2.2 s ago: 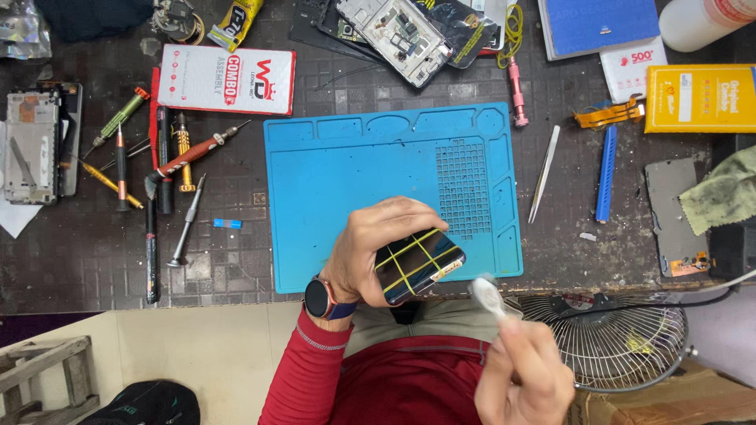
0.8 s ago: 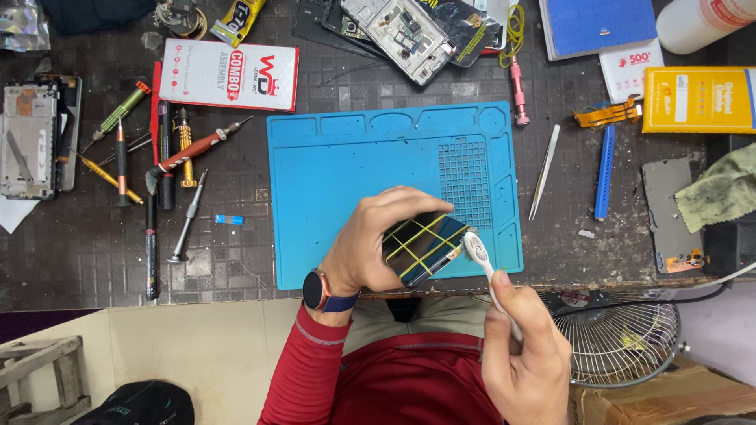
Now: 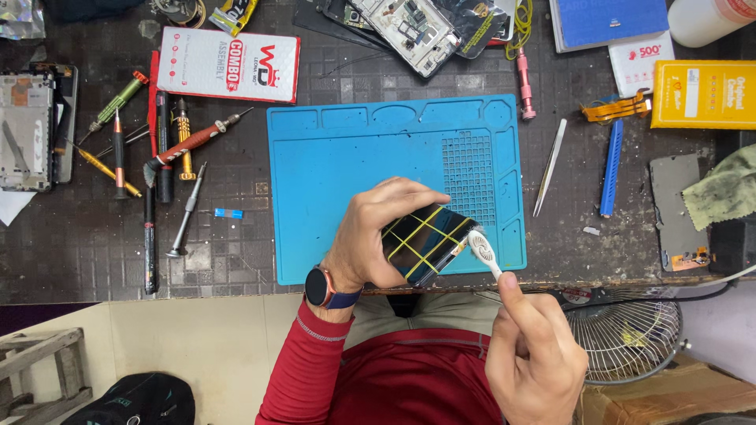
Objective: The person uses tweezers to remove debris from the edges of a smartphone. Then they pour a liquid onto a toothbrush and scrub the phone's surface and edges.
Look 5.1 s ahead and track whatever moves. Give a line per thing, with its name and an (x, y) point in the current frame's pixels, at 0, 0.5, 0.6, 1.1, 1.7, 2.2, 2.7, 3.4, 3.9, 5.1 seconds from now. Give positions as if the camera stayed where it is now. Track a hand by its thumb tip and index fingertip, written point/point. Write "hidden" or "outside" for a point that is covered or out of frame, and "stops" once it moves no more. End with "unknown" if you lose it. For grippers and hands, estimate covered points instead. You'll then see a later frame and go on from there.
white toothbrush with orange grip: (506, 287) (503, 288) (503, 288) (502, 288) (495, 290) (489, 291) (494, 279) (486, 287) (467, 305) (484, 276)
right hand: (505, 307)/(512, 273) (507, 307)/(507, 272) (508, 306)/(506, 273) (506, 304)/(503, 273) (499, 307)/(497, 275) (490, 314)/(491, 274) (505, 302)/(502, 266) (491, 315)/(486, 270) (477, 334)/(471, 292) (482, 297)/(481, 262)

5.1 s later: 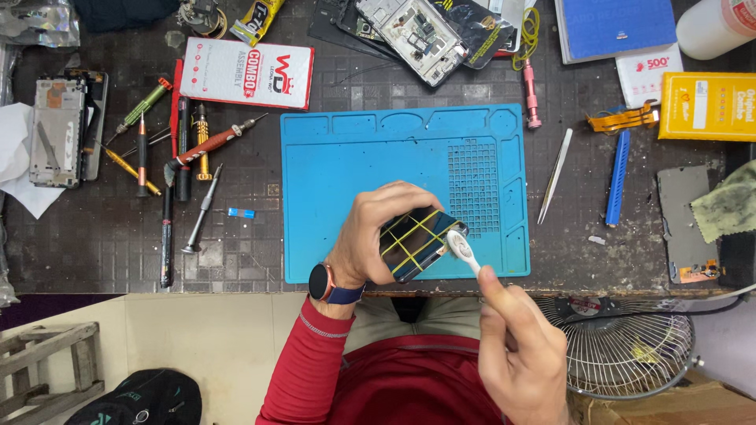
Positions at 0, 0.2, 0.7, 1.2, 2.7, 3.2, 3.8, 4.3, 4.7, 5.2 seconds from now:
white toothbrush with orange grip: (488, 283) (496, 288) (483, 286) (485, 287) (492, 291) (480, 291) (487, 293) (491, 294) (508, 270) (509, 270)
right hand: (486, 304)/(485, 269) (493, 303)/(501, 271) (486, 300)/(486, 264) (486, 304)/(493, 271) (500, 312)/(496, 275) (480, 312)/(484, 276) (484, 302)/(491, 274) (483, 299)/(497, 272) (499, 289)/(520, 254) (498, 289)/(521, 255)

